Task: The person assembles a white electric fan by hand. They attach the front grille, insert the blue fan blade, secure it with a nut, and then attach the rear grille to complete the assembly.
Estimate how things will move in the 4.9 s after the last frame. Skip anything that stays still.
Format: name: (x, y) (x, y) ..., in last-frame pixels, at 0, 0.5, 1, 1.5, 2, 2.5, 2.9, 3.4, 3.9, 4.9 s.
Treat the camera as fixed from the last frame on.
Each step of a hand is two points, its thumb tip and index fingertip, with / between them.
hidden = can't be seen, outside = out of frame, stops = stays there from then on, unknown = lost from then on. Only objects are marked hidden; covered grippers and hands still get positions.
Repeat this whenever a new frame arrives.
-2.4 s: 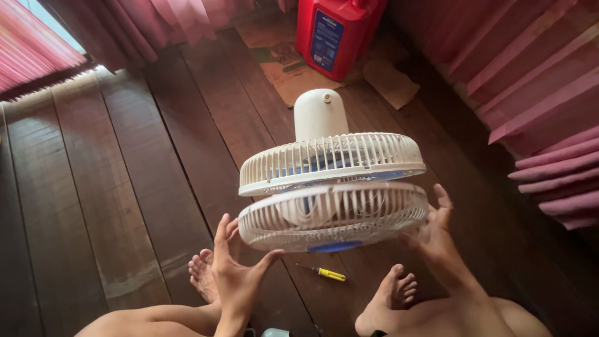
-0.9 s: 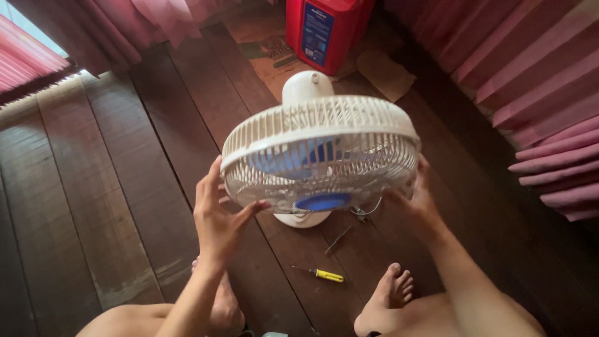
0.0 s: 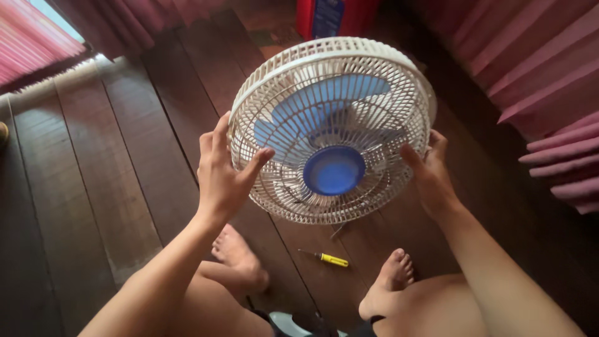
white front fan grille with blue cap: (329, 145) (326, 142) (326, 134) (325, 137) (327, 142) (328, 151) (326, 154) (327, 153) (325, 155) (324, 163)
left hand: (272, 154)/(227, 112) (269, 150)/(221, 109) (266, 132)/(215, 97) (263, 143)/(210, 103) (271, 168)/(215, 157) (273, 186)/(221, 157) (268, 190)/(223, 161) (265, 190)/(223, 162) (265, 196)/(223, 164) (264, 207)/(242, 178)
right hand: (407, 147)/(422, 129) (405, 142)/(420, 123) (408, 127)/(417, 117) (402, 141)/(420, 123) (405, 149)/(419, 141) (393, 175)/(418, 153) (386, 181)/(414, 153) (386, 179)/(420, 151) (387, 182)/(419, 153) (383, 191)/(413, 156)

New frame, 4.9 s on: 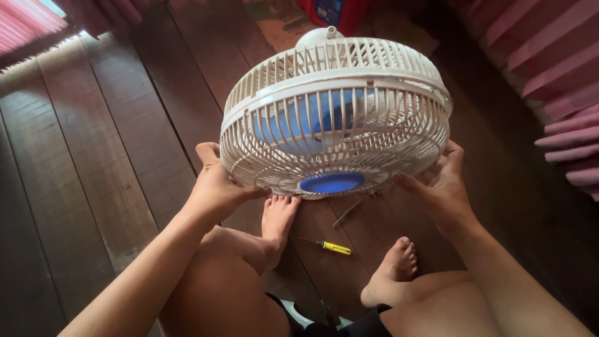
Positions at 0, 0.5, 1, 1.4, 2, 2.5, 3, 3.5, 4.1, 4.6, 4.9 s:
white front fan grille with blue cap: (334, 145) (332, 157) (332, 168) (335, 139) (336, 172) (334, 182) (336, 171) (337, 123) (339, 114) (343, 103) (342, 93)
white electric fan with blue blades: (332, 101) (330, 108) (330, 116) (331, 105) (330, 117) (330, 117) (329, 112) (334, 94) (336, 88) (340, 79) (339, 69)
left hand: (268, 192)/(244, 160) (265, 195)/(254, 167) (260, 199)/(246, 170) (261, 179)/(231, 144) (263, 209)/(226, 160) (263, 218)/(217, 169) (266, 209)/(215, 158) (259, 174)/(207, 125) (253, 173)/(204, 121) (258, 155)/(207, 105) (259, 145)/(207, 89)
right hand: (398, 176)/(432, 138) (395, 183)/(428, 143) (393, 191)/(426, 151) (406, 168)/(440, 126) (402, 193)/(430, 154) (399, 202)/(423, 165) (403, 190)/(430, 151) (416, 144)/(435, 107) (419, 137)/(441, 99) (423, 121)/(441, 83) (421, 111)/(436, 74)

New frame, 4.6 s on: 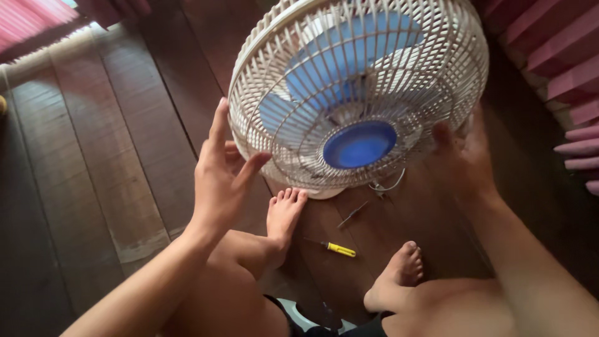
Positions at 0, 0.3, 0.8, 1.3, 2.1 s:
white front fan grille with blue cap: (357, 105) (356, 95) (357, 91) (358, 90) (362, 94)
left hand: (267, 156)/(218, 103) (269, 145)/(219, 87) (272, 140)/(225, 89) (279, 139)/(227, 87) (309, 147)/(228, 69)
right hand: (440, 126)/(460, 88) (439, 116)/(456, 77) (442, 117)/(446, 97) (399, 138)/(472, 94) (475, 114)/(433, 97)

